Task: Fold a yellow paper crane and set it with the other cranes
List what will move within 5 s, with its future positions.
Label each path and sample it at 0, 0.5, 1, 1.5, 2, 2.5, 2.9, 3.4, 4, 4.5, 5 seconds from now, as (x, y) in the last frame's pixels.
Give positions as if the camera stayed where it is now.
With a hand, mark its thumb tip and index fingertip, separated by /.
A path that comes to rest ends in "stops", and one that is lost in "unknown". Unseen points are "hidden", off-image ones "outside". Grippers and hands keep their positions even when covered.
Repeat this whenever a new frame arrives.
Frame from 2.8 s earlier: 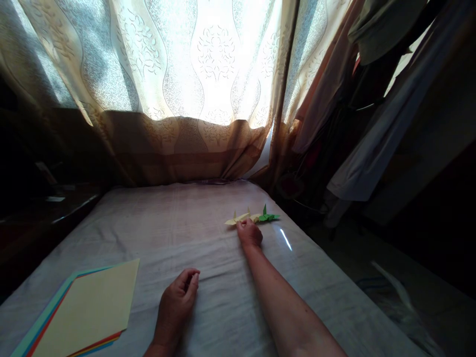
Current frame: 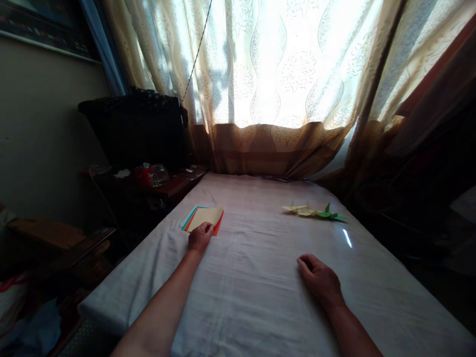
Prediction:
pale yellow paper sheet: (207, 218) (209, 216) (284, 248) (273, 250) (269, 251) (271, 254) (269, 247) (278, 244) (277, 252) stops
left hand: (211, 227)/(212, 228) (212, 225)/(213, 224) (267, 249)/(264, 249) (250, 233)/(246, 236) (265, 267)/(266, 252) (259, 272)/(260, 254) (259, 271)/(260, 252) (257, 239)/(258, 240) (265, 274)/(270, 253) (276, 287)/(276, 267) (272, 289)/(272, 266)
right hand: (299, 259)/(299, 264) (299, 258)/(298, 263) (295, 255)/(306, 233) (296, 253)/(297, 240) (272, 265)/(273, 247) (273, 289)/(276, 258) (275, 272)/(270, 267) (297, 251)/(293, 248) (292, 251)/(291, 239) (300, 272)/(287, 250) (296, 272)/(281, 260)

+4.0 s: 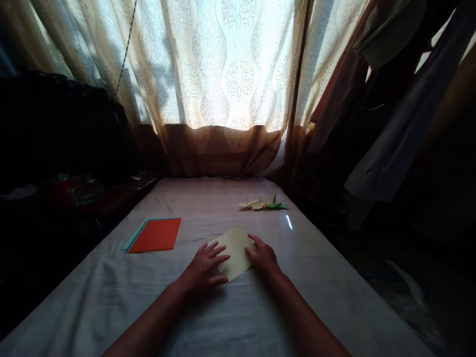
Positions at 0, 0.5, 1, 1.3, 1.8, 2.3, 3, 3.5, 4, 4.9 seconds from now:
left hand: (224, 277)/(227, 254) (233, 288)/(233, 267) (231, 291)/(230, 267) (228, 291)/(228, 268) (212, 263)/(211, 266) (215, 265)/(221, 254) (244, 293)/(244, 264) stops
right hand: (247, 247)/(247, 235) (255, 264)/(243, 247) (252, 266)/(239, 258) (248, 261)/(241, 258) (255, 262)/(248, 262) (250, 259)/(247, 260) (250, 258)/(247, 252) stops

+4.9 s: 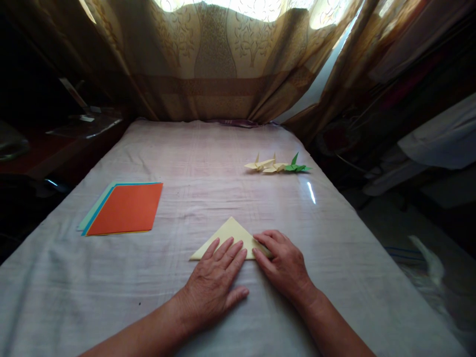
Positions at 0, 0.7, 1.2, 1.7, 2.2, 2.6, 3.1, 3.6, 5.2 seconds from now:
left hand: (247, 292)/(249, 254) (247, 291)/(249, 253) (248, 291)/(249, 253) (247, 291)/(254, 258) (248, 291)/(254, 260) (234, 298)/(240, 263) (195, 304)/(203, 261) (195, 302)/(203, 261) outside
right hand: (258, 247)/(253, 238) (265, 252)/(269, 226) (282, 247)/(279, 228) (261, 249)/(257, 231) (260, 249)/(255, 232) (261, 249)/(256, 232) (262, 249)/(257, 233) (257, 251)/(253, 233) (260, 269)/(257, 241)

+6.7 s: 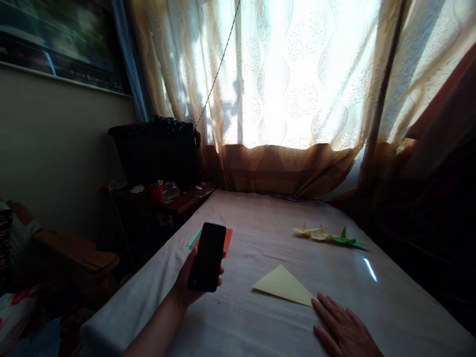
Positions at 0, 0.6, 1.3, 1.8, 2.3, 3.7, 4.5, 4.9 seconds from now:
black smartphone: (207, 257) (197, 248) (116, 251) hidden hidden hidden hidden hidden
left hand: (198, 246)/(218, 248) (198, 243)/(203, 240) (121, 253)/(111, 251) unknown
right hand: (315, 327)/(309, 302) (314, 326)/(310, 301) (316, 328)/(312, 302) (316, 329)/(313, 304) (315, 324)/(311, 300) (314, 331)/(314, 302) (316, 331)/(315, 304) (295, 326)/(292, 298)

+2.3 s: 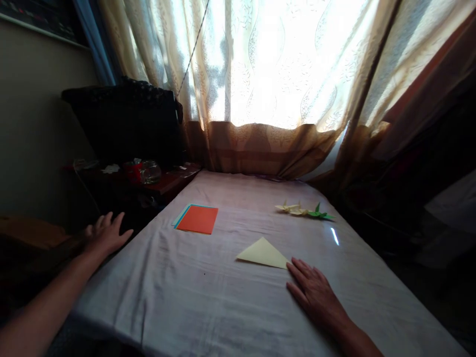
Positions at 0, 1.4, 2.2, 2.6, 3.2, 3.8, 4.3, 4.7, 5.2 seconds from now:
right hand: (288, 283)/(286, 265) (287, 288)/(289, 266) (288, 288)/(289, 267) (271, 287)/(271, 265) (288, 285)/(288, 266) (291, 284)/(293, 266) (276, 285)/(277, 264) (280, 264)/(281, 251) (275, 262)/(276, 247)

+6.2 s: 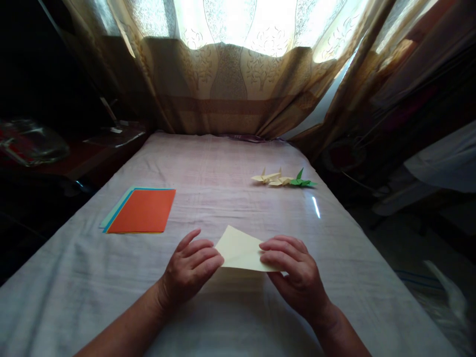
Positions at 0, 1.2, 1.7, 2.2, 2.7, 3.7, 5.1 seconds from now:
pale yellow paper sheet: (239, 251) (236, 250) (235, 263) (235, 250) (232, 245) stops
left hand: (214, 260)/(223, 262) (220, 262)/(219, 265) (217, 272)/(233, 262) (221, 262)/(224, 259) (236, 277)/(246, 259) (246, 303)/(251, 257) (246, 301)/(250, 258)
right hand: (271, 260)/(262, 262) (263, 261)/(261, 269) (257, 271)/(244, 251) (261, 263)/(253, 261) (263, 252)/(264, 262) (263, 253)/(265, 264) (253, 254)/(258, 243)

